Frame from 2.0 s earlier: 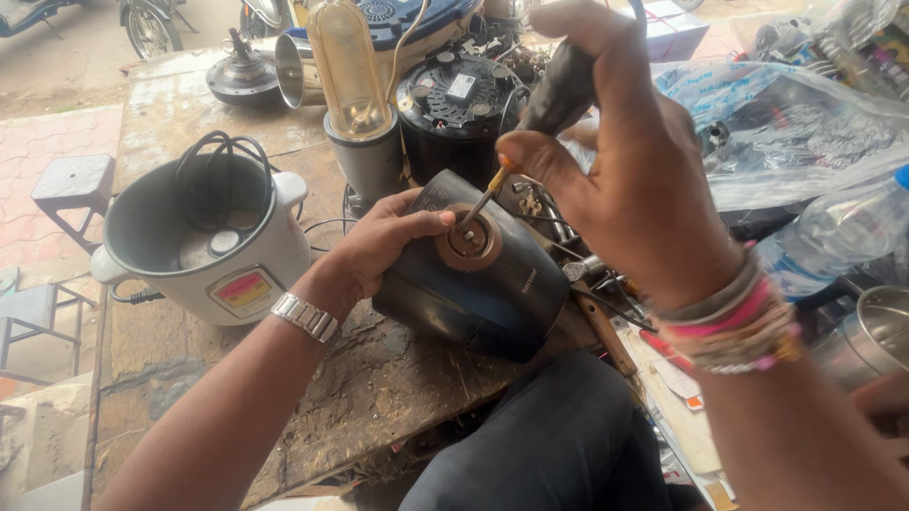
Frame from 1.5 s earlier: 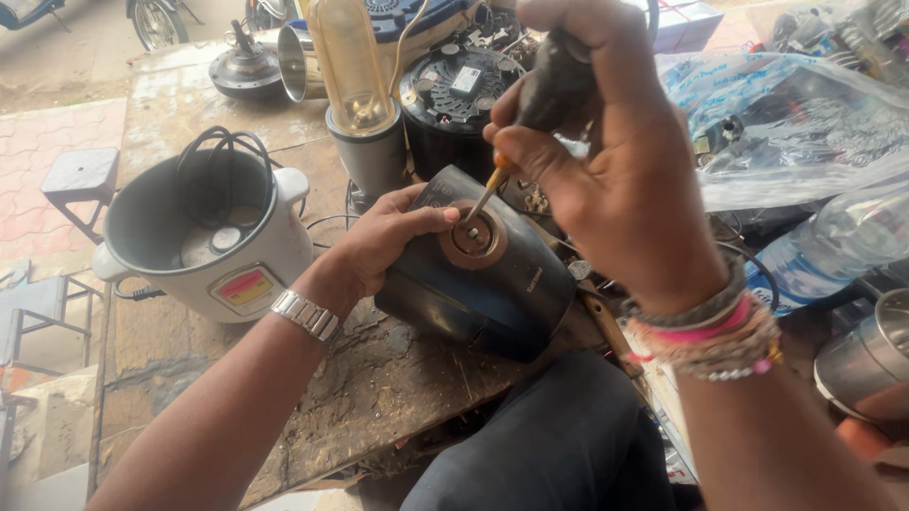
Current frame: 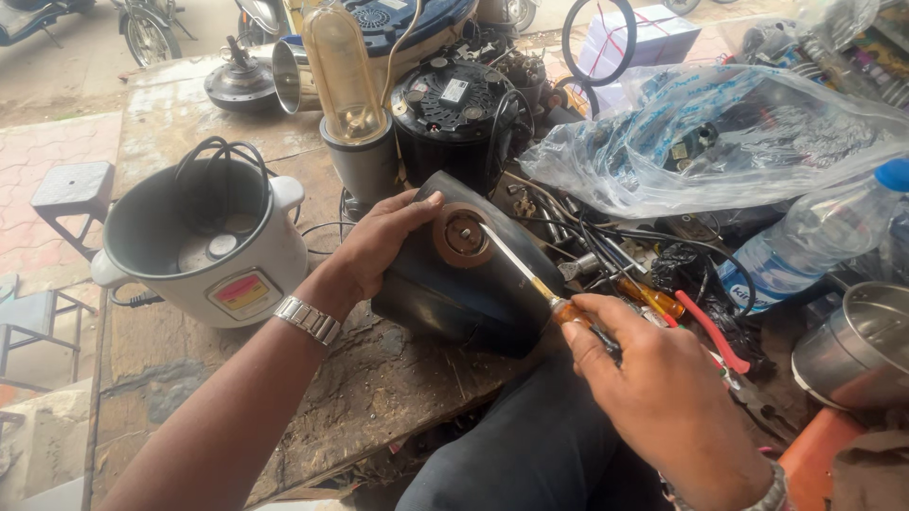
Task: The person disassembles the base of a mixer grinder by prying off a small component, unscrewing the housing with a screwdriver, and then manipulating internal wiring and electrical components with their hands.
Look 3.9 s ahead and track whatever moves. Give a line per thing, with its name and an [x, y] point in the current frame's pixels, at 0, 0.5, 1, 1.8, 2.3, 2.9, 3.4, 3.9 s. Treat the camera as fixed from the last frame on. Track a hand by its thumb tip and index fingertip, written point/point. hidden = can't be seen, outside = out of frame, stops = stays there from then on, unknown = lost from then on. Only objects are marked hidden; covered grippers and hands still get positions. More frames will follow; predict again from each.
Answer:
screwdriver with amber and black handle: [560, 305] [559, 282] [543, 283] [568, 264] [572, 263] [558, 247] [558, 249] [555, 261]
right hand: [564, 326]/[577, 300] [582, 310]/[565, 265] [548, 313]/[559, 274] [576, 272]/[586, 261] [572, 273]/[588, 275] [560, 267]/[583, 250] [563, 279]/[576, 249] [548, 286]/[555, 246]

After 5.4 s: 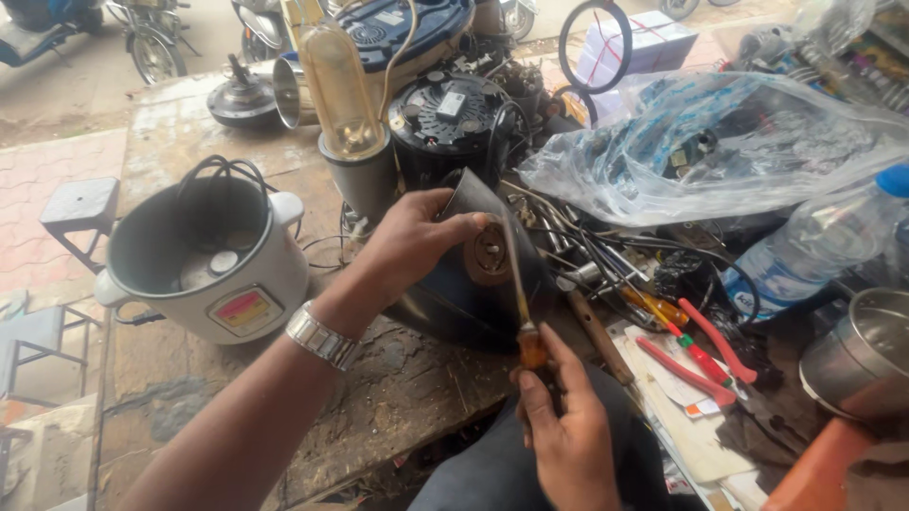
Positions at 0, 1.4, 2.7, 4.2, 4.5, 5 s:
black mixer grinder base: [469, 277] [481, 277] [480, 251] stops
screwdriver with amber and black handle: [528, 334] [729, 353] [717, 344] stops
white rice cooker: [205, 258] [205, 258] [205, 258] [205, 258] [205, 258] [233, 279]
left hand: [483, 217]/[486, 220] [451, 241]/[467, 237] [384, 268]/[392, 252] [410, 348]/[397, 315] [300, 291]/[249, 234] [301, 344]/[307, 314]
right hand: [534, 372]/[553, 327] [730, 404]/[757, 376] [509, 451]/[506, 436] [778, 409]/[780, 384] [859, 377]/[861, 358] [818, 382]/[818, 365]

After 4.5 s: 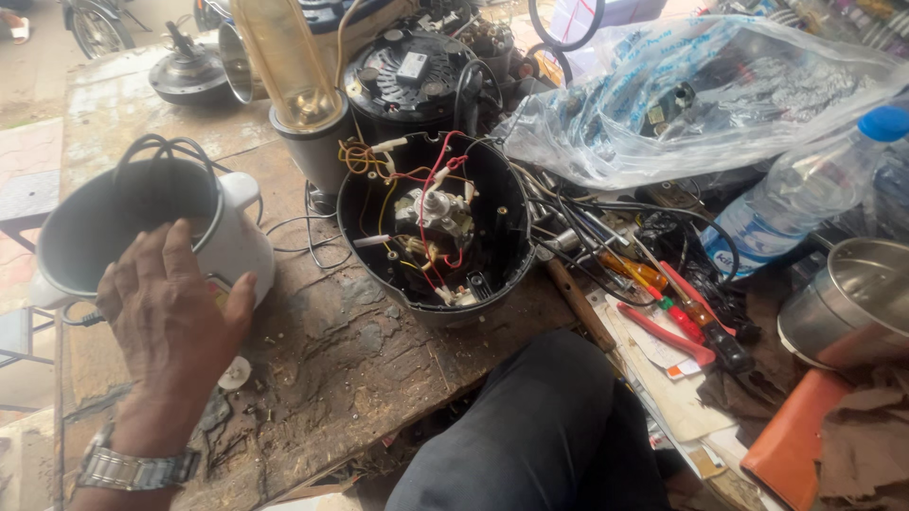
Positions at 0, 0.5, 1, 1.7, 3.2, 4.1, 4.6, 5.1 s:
white rice cooker: [145, 238] [170, 278] [140, 259] [142, 251] stops
left hand: [250, 286]/[182, 227] [258, 342]/[262, 309] [232, 306]/[208, 278] [334, 220]/[340, 216] [422, 263]/[421, 273] [448, 330]/[465, 259] [448, 332]/[465, 258] [401, 336]/[413, 316]
right hand: [834, 339]/[837, 319] [794, 348]/[794, 330] [424, 439]/[431, 402] [422, 444]/[428, 432] [424, 436]/[431, 427] [469, 333]/[469, 337] [464, 326]/[483, 321] [507, 331]/[506, 341]

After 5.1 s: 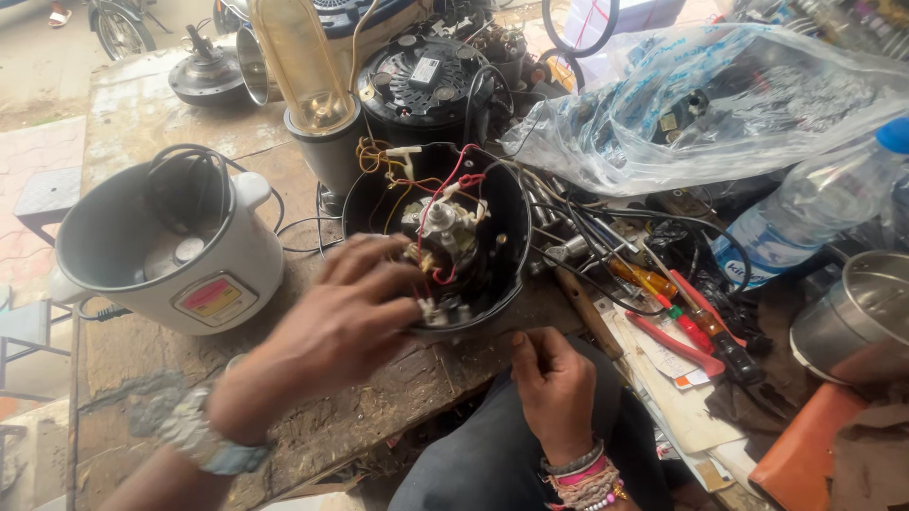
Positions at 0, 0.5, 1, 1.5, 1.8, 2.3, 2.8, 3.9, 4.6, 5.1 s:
red and yellow wires with white connectors: [426, 209] [409, 227] stops
left hand: [411, 336]/[423, 317] [353, 246]/[350, 244] [400, 234]/[388, 232] [391, 245]/[379, 231] [408, 267]/[407, 253] [385, 283]/[387, 267] [397, 272]/[397, 262] [391, 250]/[396, 236] [385, 243]/[392, 226] [397, 245]/[398, 241]
right hand: [518, 335]/[517, 344] [524, 341]/[522, 329] [517, 349]/[512, 337] [515, 348]/[513, 337] [486, 288]/[481, 275] [390, 282]/[398, 272] [406, 276]/[410, 267] [413, 275]/[409, 269] [397, 260]/[418, 275] [402, 276]/[409, 271]

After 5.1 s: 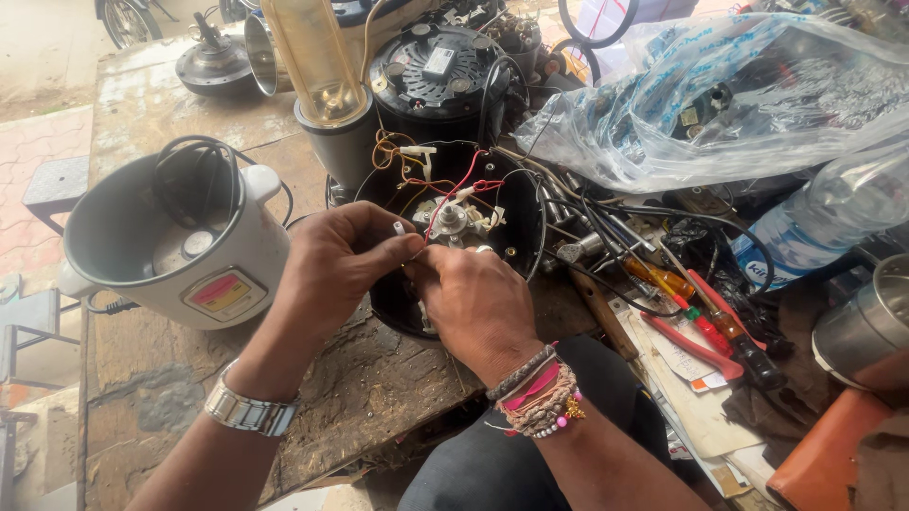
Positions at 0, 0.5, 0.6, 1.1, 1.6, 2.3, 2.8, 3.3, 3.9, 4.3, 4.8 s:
red and yellow wires with white connectors: [430, 219] [432, 217] [432, 220] [434, 218] [429, 218] [442, 213] [437, 210] [442, 207] [461, 212] [458, 214] [451, 212]
left hand: [411, 242]/[412, 237] [421, 251]/[415, 253] [422, 252]/[424, 248] [429, 253]/[407, 267] [425, 259]/[402, 273] [436, 260]/[404, 267] [438, 260]/[409, 264] [438, 259]/[412, 258] [439, 262]/[431, 252] [443, 263]/[438, 244] [445, 263]/[420, 264]
right hand: [416, 273]/[423, 267] [421, 274]/[431, 267] [430, 270]/[434, 264] [425, 267]/[437, 265] [434, 271]/[431, 266] [502, 168]/[494, 157] [490, 197]/[487, 187] [500, 184]/[497, 175] [536, 170]/[532, 166] [496, 196]/[489, 198] [484, 216]/[482, 208]

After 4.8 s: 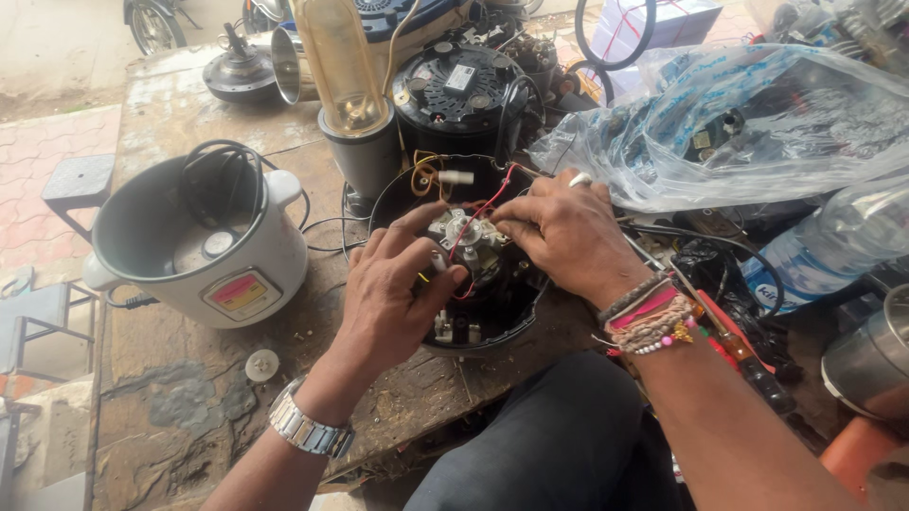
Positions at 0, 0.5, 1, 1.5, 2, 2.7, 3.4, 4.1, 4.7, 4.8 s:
red and yellow wires with white connectors: [469, 224] [478, 225] [467, 221] [426, 212] [421, 216] [444, 233] [447, 233] stops
left hand: [462, 274]/[437, 274] [465, 278]/[436, 283] [456, 266]/[435, 266] [451, 265]/[432, 256] [450, 264]/[429, 260] [413, 248]/[403, 223] [393, 33]/[424, 12] [439, 223]/[426, 205] [432, 218]/[437, 207] [430, 227]/[441, 209]
right hand: [500, 229]/[498, 222] [547, 192]/[535, 205] [536, 221]/[535, 216] [439, 207]/[435, 198] [463, 212]/[456, 206] [450, 317]/[433, 308] [428, 331]/[425, 317] [424, 329]/[427, 310] [429, 309]/[433, 290] [430, 300]/[434, 282]

